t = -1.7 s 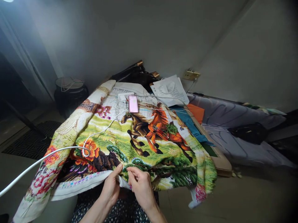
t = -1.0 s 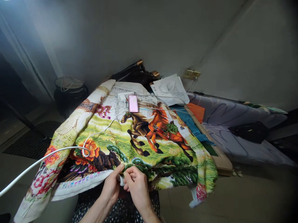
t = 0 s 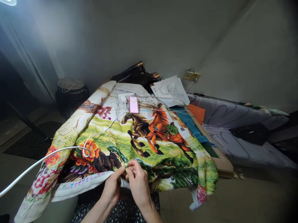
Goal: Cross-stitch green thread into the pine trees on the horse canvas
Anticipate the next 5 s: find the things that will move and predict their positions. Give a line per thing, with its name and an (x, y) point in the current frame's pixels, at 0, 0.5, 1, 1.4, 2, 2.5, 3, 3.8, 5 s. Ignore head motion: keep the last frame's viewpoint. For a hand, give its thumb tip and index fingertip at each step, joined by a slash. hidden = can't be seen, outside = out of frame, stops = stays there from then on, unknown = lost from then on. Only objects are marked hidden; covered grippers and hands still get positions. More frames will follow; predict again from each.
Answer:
needle with green thread: (126, 167) (126, 161) (165, 165) (128, 169) (127, 170) (125, 172) (126, 167) (125, 164) (128, 169)
right hand: (130, 168)/(126, 166) (129, 157)/(128, 162) (180, 156)/(179, 164) (130, 171)/(125, 171) (128, 171)/(125, 176) (126, 173)/(124, 179) (127, 167)/(127, 169) (127, 164)/(125, 169) (132, 171)/(125, 171)

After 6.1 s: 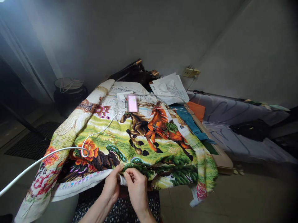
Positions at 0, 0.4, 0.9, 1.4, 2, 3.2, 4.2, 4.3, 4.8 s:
needle with green thread: (124, 172) (124, 171) (125, 169) (126, 161) (203, 151) (126, 168) (124, 171) (125, 168) (124, 163)
right hand: (127, 172)/(123, 176) (127, 171)/(123, 175) (126, 169)/(124, 171) (128, 162)/(124, 160) (213, 140)/(213, 152) (128, 170)/(124, 174) (125, 170)/(123, 174) (125, 168)/(124, 170) (127, 163)/(124, 165)

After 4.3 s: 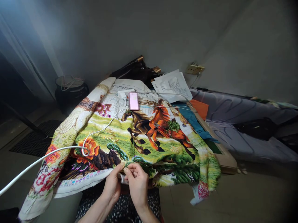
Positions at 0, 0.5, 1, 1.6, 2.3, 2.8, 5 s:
needle with green thread: (126, 167) (125, 162) (202, 137) (127, 167) (126, 167) (124, 170) hidden
right hand: (126, 167)/(125, 169) (128, 162)/(125, 163) (210, 132)/(209, 142) (130, 169)/(124, 169) (127, 169)/(124, 173) (125, 170)/(124, 173) unknown

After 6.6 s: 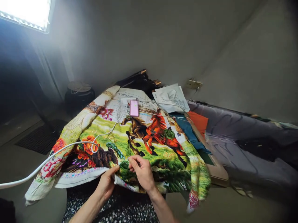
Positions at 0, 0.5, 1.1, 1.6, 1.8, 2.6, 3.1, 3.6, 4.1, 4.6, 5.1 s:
needle with green thread: (129, 158) (129, 152) (143, 157) (124, 165) (123, 165) (121, 168) stops
left hand: (119, 165)/(120, 166) (120, 163)/(121, 162) (120, 162)/(121, 162) (120, 162)/(121, 163) (120, 162)/(121, 162) (120, 159)/(120, 162) stops
right hand: (129, 159)/(126, 163) (130, 148)/(131, 151) (144, 151)/(144, 157) (125, 165)/(120, 167) (125, 165)/(120, 167) (120, 167)/(120, 170) (120, 167)/(120, 170) (120, 165)/(120, 169) (121, 167)/(119, 171) stops

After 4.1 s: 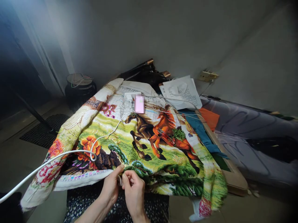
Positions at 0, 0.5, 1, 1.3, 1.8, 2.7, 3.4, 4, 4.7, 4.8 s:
needle with green thread: (123, 173) (124, 173) (124, 172) (124, 172) (125, 167) (130, 166) (127, 168) stops
right hand: (125, 173)/(122, 178) (126, 173)/(122, 177) (127, 173)/(122, 177) (128, 172)/(122, 176) (127, 169)/(124, 166) (134, 166)/(130, 168) (130, 170)/(123, 171) stops

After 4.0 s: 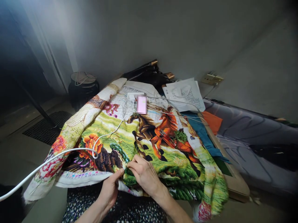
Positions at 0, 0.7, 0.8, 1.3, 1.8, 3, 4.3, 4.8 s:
right hand: (131, 166)/(128, 170) (131, 168)/(126, 169) (131, 167)/(126, 169) (131, 167)/(125, 169) (130, 167)/(126, 169) (134, 169)/(128, 171) (130, 169)/(125, 171) (124, 169)/(120, 173)

